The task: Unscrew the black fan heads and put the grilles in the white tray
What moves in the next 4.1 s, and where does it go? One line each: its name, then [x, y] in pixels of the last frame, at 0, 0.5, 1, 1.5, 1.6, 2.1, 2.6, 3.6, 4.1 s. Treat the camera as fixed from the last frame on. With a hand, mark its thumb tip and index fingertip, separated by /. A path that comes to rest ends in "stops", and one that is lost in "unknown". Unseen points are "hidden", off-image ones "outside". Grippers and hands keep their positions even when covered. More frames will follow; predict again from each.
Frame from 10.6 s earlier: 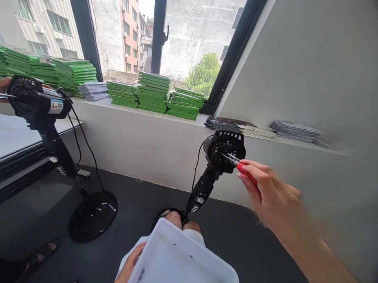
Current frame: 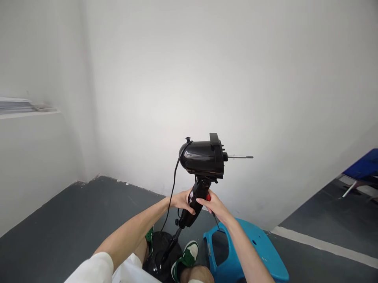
black pedestal fan: [200, 187] [199, 187] [199, 186] [199, 188] [198, 187] [199, 184] [195, 184] [207, 189] [207, 190]
red-handled screwdriver: [210, 201] [206, 202] [205, 201] [205, 203] [204, 203] [204, 201] [205, 203] [207, 208] [211, 216]
left hand: [195, 215]/[201, 190] [191, 207]/[199, 196] [182, 224]/[184, 212] [196, 216]/[189, 195] [194, 214]/[189, 195] [195, 213]/[191, 194] [194, 218]/[191, 200] [191, 226]/[198, 215] [198, 227]/[196, 210]

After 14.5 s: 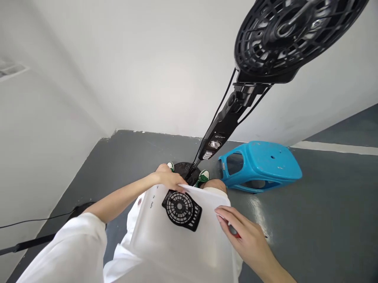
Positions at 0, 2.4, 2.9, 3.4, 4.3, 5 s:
black pedestal fan: [237, 105] [237, 105] [237, 105] [237, 105] [257, 103] [255, 104]
red-handled screwdriver: [236, 233] hidden hidden hidden outside outside

